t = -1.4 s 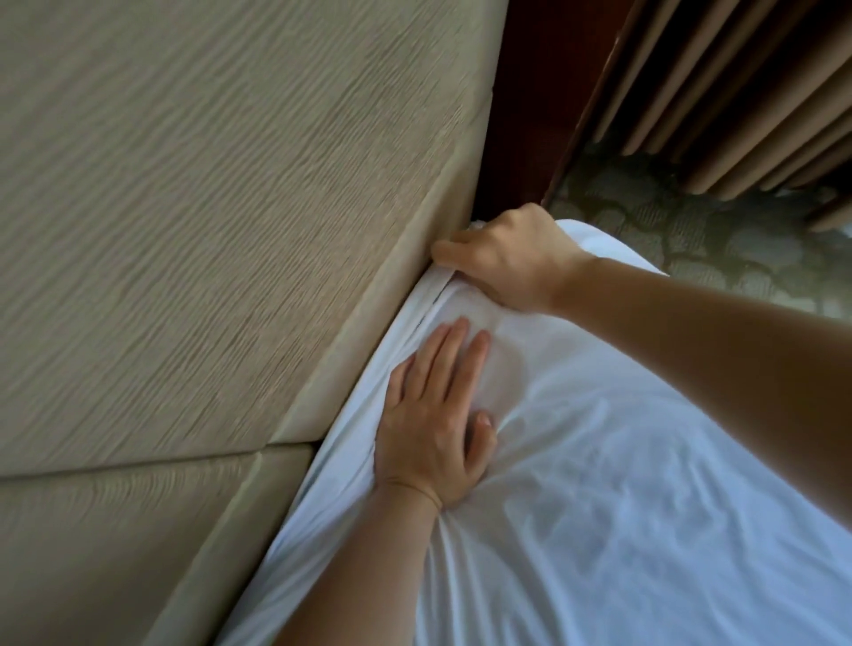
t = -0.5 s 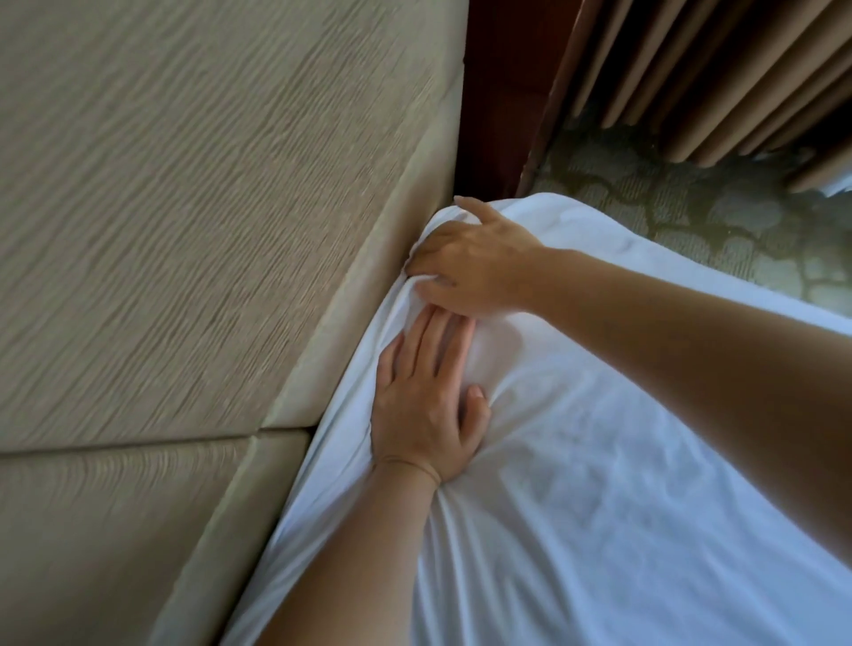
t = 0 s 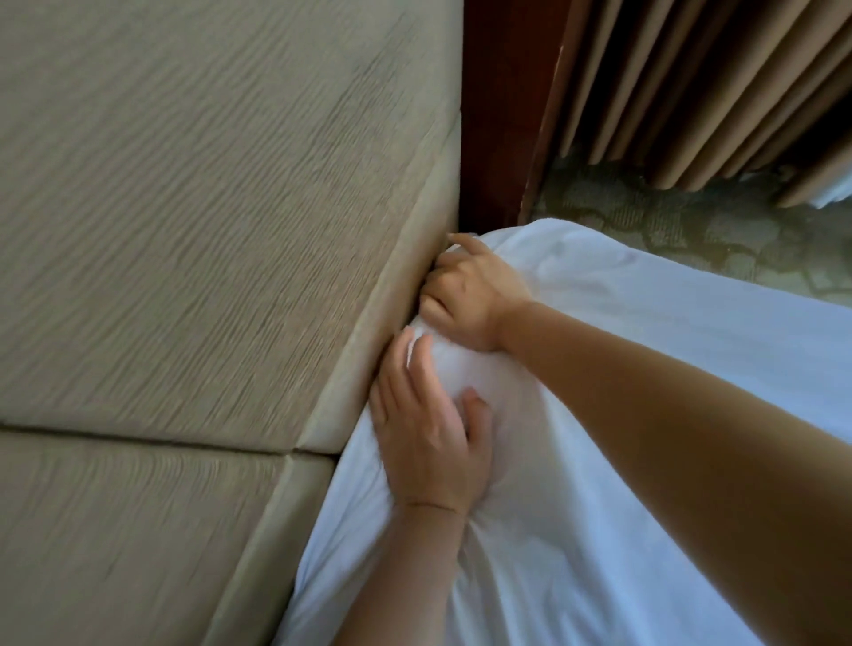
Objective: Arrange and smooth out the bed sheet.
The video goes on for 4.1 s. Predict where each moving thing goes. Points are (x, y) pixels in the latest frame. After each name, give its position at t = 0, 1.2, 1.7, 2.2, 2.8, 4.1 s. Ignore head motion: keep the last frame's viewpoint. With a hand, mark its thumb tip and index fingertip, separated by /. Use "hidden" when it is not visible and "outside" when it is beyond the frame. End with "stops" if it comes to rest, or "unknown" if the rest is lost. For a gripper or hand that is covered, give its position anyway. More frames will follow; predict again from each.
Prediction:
white bed sheet: (572, 466) outside outside outside outside outside
left hand: (467, 386)/(423, 335) (384, 509)/(366, 444) (322, 621)/(310, 585) outside/(269, 623) outside outside
right hand: (420, 295)/(436, 308) (463, 545)/(459, 456) outside/(457, 596) outside outside outside

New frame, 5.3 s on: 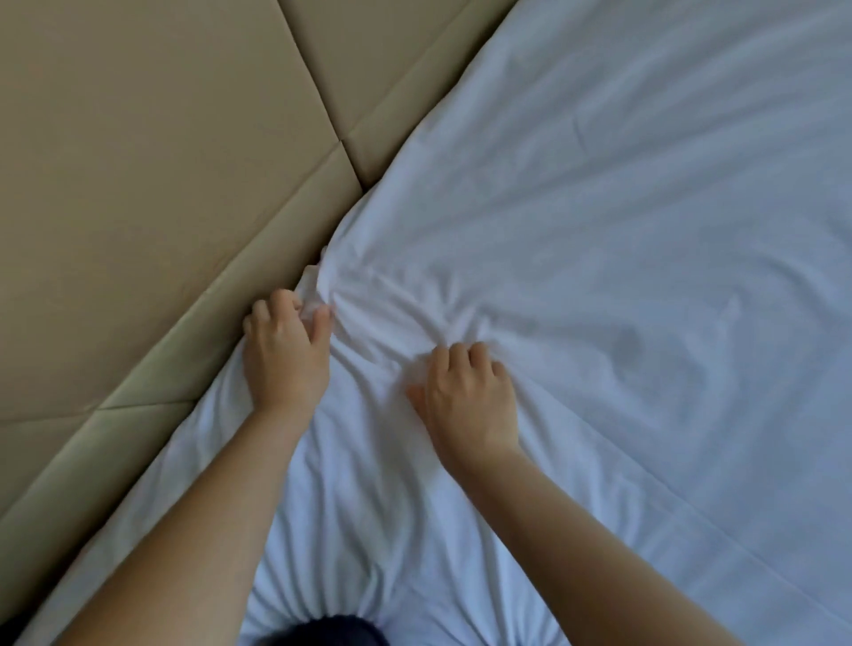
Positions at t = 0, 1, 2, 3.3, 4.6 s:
white bed sheet: (599, 333) (515, 348) (464, 353) (402, 517) outside
left hand: (318, 307)/(298, 312) (275, 428)/(239, 432) (239, 435)/(258, 446) (119, 556)/(113, 560) outside
right hand: (426, 420)/(446, 396) (409, 396)/(423, 398) (429, 406)/(439, 394) (301, 548)/(341, 480) outside

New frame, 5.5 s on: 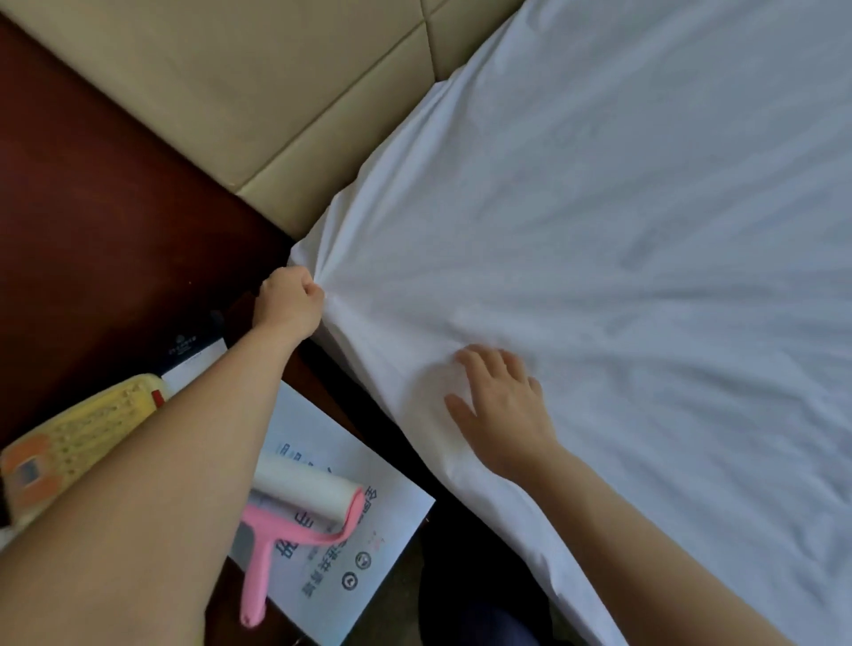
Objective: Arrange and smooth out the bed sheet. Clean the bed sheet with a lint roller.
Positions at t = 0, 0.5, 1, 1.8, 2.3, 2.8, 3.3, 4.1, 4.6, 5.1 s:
white bed sheet: (639, 253) (582, 234) (534, 211) (506, 195) (548, 146) (568, 112) (599, 118) (813, 313) stops
pink lint roller: (286, 519) (286, 519) (286, 519) (286, 519) (286, 519) (286, 519) (286, 519) (286, 519) (286, 519) (287, 493)
left hand: (306, 286)/(304, 301) (302, 252)/(283, 271) (262, 255)/(262, 276) (341, 217)/(343, 199) (333, 199)/(336, 226) (397, 160)/(394, 168) (384, 149)/(386, 173) (374, 411)/(385, 398) (240, 577)/(243, 544) (246, 586)/(257, 543)
right hand: (448, 384)/(454, 345) (441, 327)/(452, 299) (416, 299)/(423, 298) (384, 262)/(390, 241) (419, 181)/(414, 144) (434, 129)/(421, 108) (419, 129)/(418, 118) (438, 422)/(438, 393) (302, 584)/(309, 583) (256, 529)/(243, 548)

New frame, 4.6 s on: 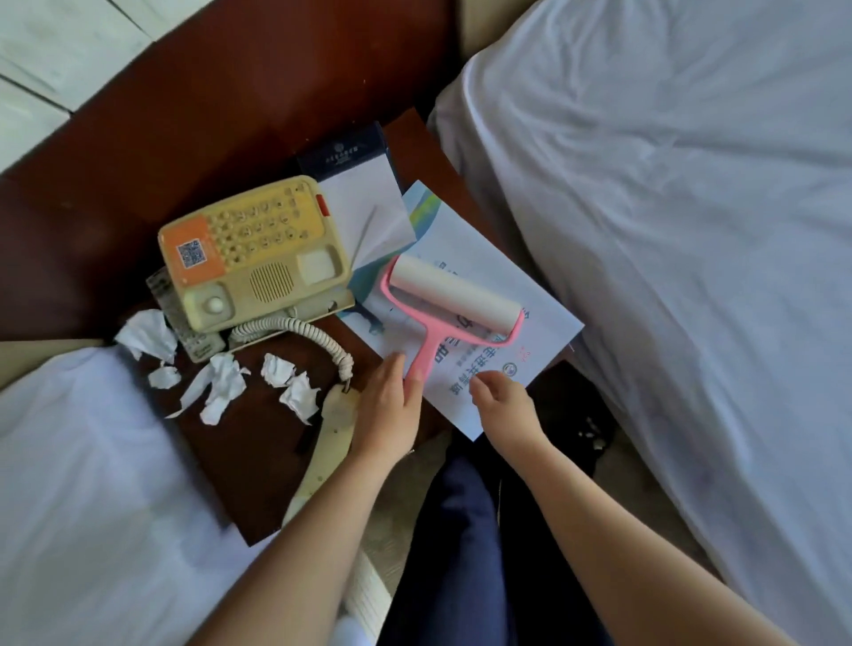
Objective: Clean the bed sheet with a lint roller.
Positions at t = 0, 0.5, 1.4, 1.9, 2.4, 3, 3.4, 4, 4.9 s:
pink lint roller: (445, 320) (454, 307) outside outside outside outside outside outside outside
left hand: (413, 368)/(402, 348) (406, 381)/(407, 352) (724, 349)/(696, 356) outside outside outside outside outside outside
right hand: (473, 379)/(468, 384) (437, 328)/(423, 342) outside outside outside outside outside outside outside

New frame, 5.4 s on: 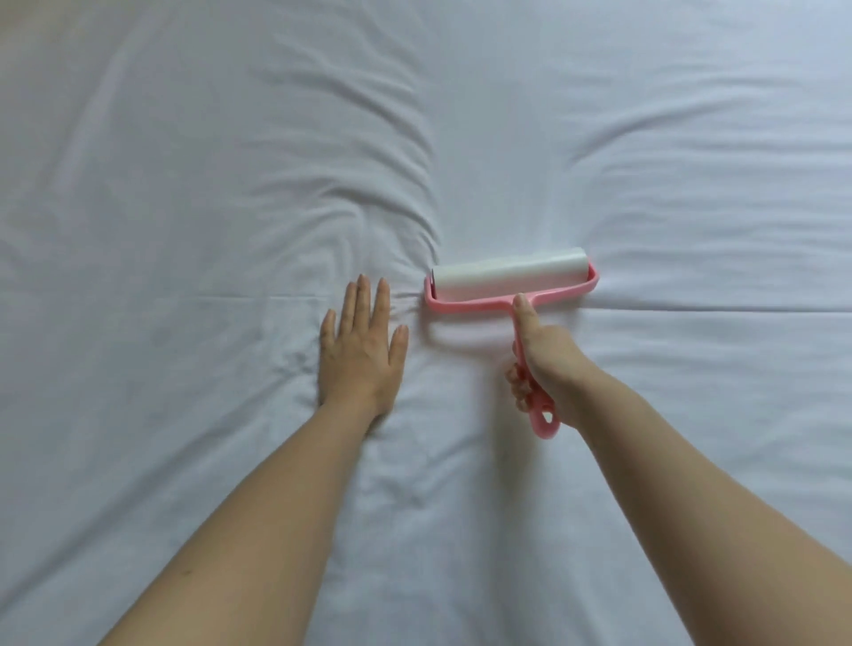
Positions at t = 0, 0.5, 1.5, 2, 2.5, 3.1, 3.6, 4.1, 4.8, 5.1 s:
pink lint roller: (515, 296) (553, 467) (563, 506) (430, 483) (358, 344) (435, 523) (358, 369) (455, 568) outside (154, 608)
left hand: (397, 324)/(379, 278) (391, 441)/(341, 411) (313, 583)/(266, 538) (307, 566)/(244, 566) (330, 496)/(232, 561) (328, 519)/(231, 558) (328, 543)/(233, 556) outside/(253, 610) outside outside
right hand: (514, 289)/(518, 361) (558, 490)/(565, 546) (569, 544)/(571, 582) (444, 507)/(442, 536) (357, 337)/(377, 394) (441, 540)/(493, 633) (363, 365)/(393, 436) (468, 590)/outside outside (170, 614)/outside

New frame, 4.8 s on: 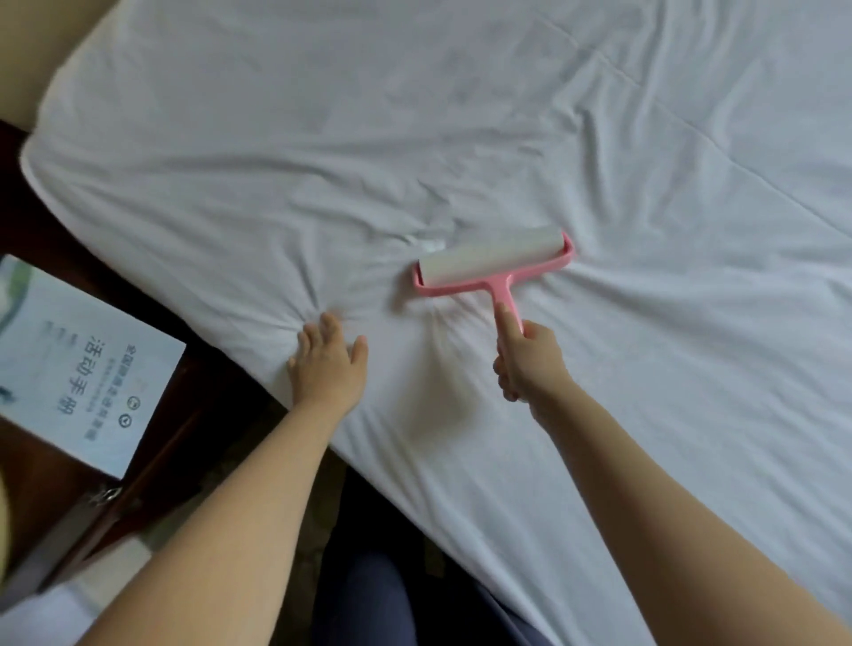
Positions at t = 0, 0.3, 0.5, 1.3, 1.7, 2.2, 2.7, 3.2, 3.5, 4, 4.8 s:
pink lint roller: (497, 276) (462, 189) (451, 227) (329, 199) (385, 358) (528, 404) (525, 335) (532, 441) (524, 538) (591, 623) (763, 462)
left hand: (355, 335)/(320, 314) (354, 332)/(324, 312) (323, 337)/(321, 316) (266, 304)/(255, 276) (264, 325)/(249, 282) (410, 368)/(407, 324) (423, 373)/(409, 331) (411, 388)/(415, 341) (404, 437)/(414, 390) (490, 457)/(501, 417) (590, 455)/(582, 407)
right hand: (498, 301)/(508, 343) (462, 202)/(470, 249) (452, 253)/(456, 303) (336, 214)/(343, 262) (394, 385)/(403, 436) (538, 433)/(541, 480) (531, 349)/(529, 397) (534, 469)/(531, 514) (526, 573)/(516, 628) outside (765, 487)/(733, 520)

